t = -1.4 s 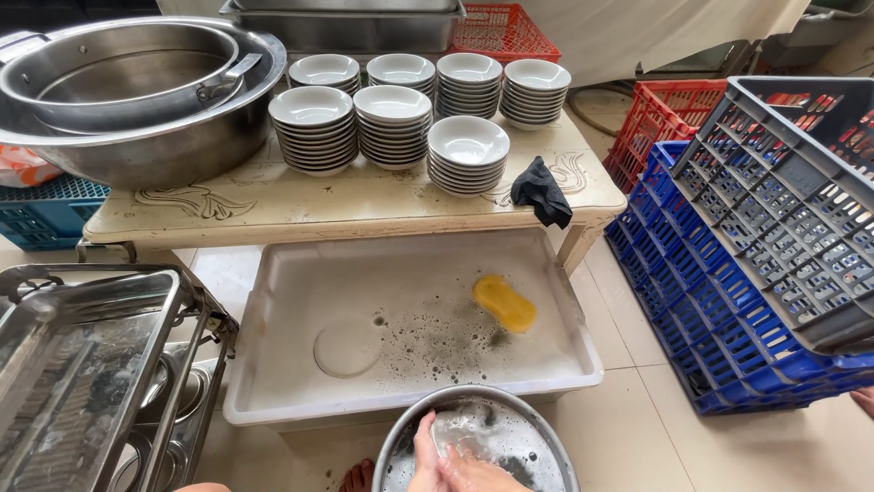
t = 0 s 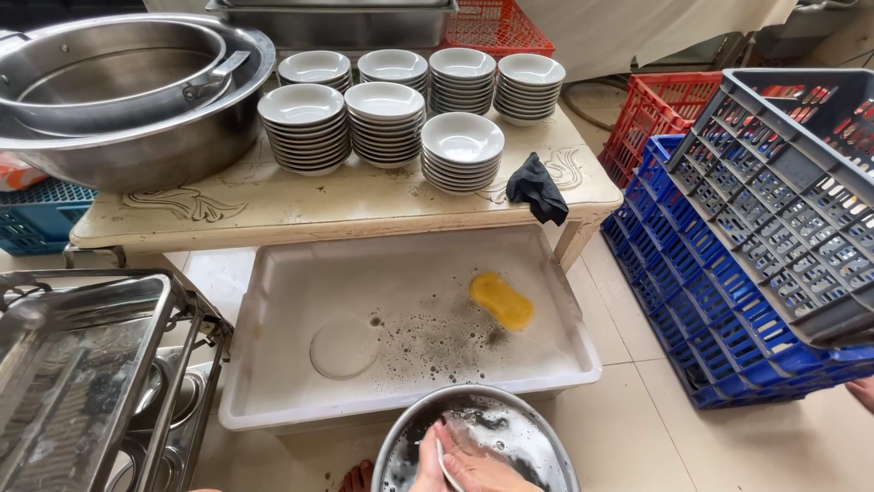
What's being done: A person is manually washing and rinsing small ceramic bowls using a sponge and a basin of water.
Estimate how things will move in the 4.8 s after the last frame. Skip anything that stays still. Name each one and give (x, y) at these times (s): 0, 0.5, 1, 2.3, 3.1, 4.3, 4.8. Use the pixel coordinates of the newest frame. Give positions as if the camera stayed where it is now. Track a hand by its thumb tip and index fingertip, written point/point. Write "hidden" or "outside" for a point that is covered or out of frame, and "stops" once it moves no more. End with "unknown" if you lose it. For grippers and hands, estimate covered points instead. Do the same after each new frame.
small white ceramic bowl: (448, 462) (476, 464) (477, 458) (477, 472) (489, 488) (463, 476) (464, 466)
left hand: (436, 420)/(467, 424) (462, 454)/(466, 445) unknown
right hand: (444, 461)/(436, 434) (473, 436)/(471, 441) (482, 434)/(485, 447) (477, 430)/(479, 452) (485, 443)/(483, 445) (460, 449)/(470, 435) (475, 430)/(478, 442)

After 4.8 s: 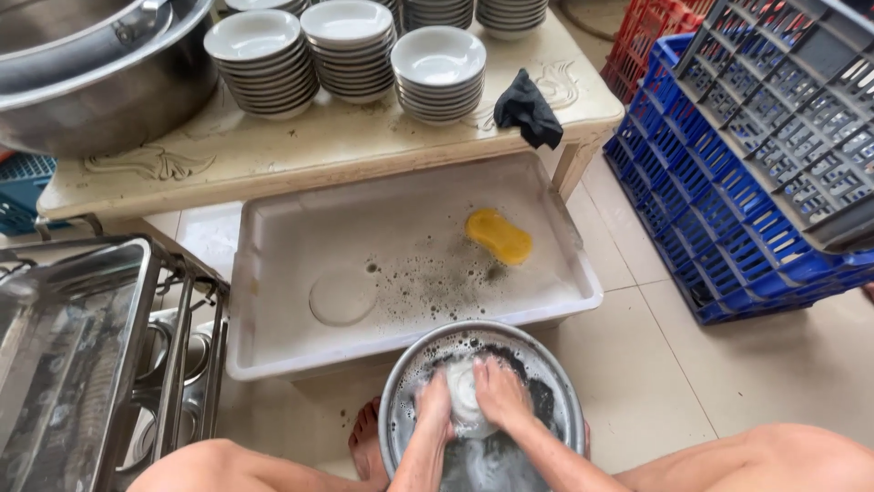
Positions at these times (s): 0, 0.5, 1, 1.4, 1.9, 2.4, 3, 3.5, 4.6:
small white ceramic bowl: (467, 396) (457, 406) (464, 384) (448, 385) (465, 389) (467, 390) (477, 399) stops
left hand: (440, 374)/(452, 382) (438, 389)/(447, 389) (452, 369)/(461, 382) (436, 372)/(449, 377) (478, 360)/(450, 372) (464, 353)/(445, 376) (464, 369)/(446, 386) (456, 368)/(469, 381) (446, 402)/(440, 397)
right hand: (475, 363)/(480, 373) (453, 389)/(456, 368) (461, 370)/(478, 360) (450, 398)/(455, 362) (461, 370)/(468, 394) (464, 381)/(487, 359) (492, 367)/(491, 382) (457, 363)/(482, 376) (484, 390)/(489, 383)

